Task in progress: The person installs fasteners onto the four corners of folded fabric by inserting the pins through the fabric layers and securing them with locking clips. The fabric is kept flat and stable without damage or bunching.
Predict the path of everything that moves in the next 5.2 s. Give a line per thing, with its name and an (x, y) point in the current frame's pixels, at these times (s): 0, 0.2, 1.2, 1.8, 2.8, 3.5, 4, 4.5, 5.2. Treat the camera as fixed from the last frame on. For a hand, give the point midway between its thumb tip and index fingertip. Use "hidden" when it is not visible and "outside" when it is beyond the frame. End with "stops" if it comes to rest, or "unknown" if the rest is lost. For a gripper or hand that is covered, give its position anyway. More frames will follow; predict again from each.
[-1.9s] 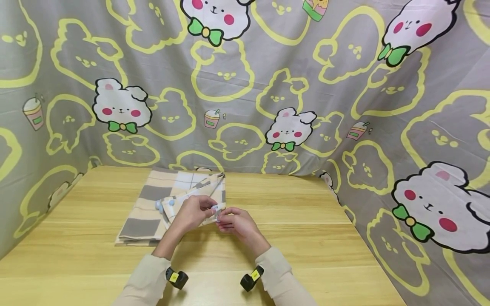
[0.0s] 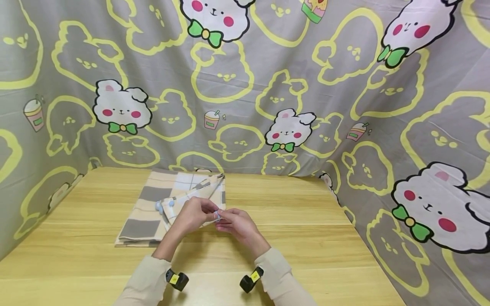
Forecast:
light blue pin fastener: (217, 216) (218, 216) (220, 223) (220, 233) stops
light blue pin fastener: (171, 203) (171, 203) (171, 203) (171, 203) (171, 204) (173, 210) (176, 202) (199, 207) (219, 227)
left hand: (217, 215) (218, 216) (219, 224) (219, 231) (169, 205) (173, 208) (174, 198) (195, 210) (215, 232)
right hand: (218, 215) (218, 215) (222, 224) (224, 230) (225, 228) stops

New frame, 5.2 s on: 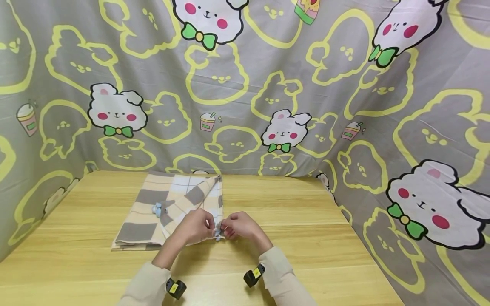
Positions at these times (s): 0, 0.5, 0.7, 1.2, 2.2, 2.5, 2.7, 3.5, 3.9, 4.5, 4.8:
left hand: (211, 234) (211, 234) (210, 227) (211, 226) (214, 225) (215, 227) (216, 229) (182, 209) (160, 213) (168, 205) (190, 207)

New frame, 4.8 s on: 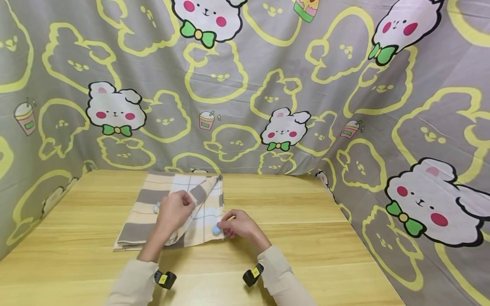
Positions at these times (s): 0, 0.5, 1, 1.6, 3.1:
left hand: (190, 206) (213, 218) (219, 223) (218, 228) (158, 206)

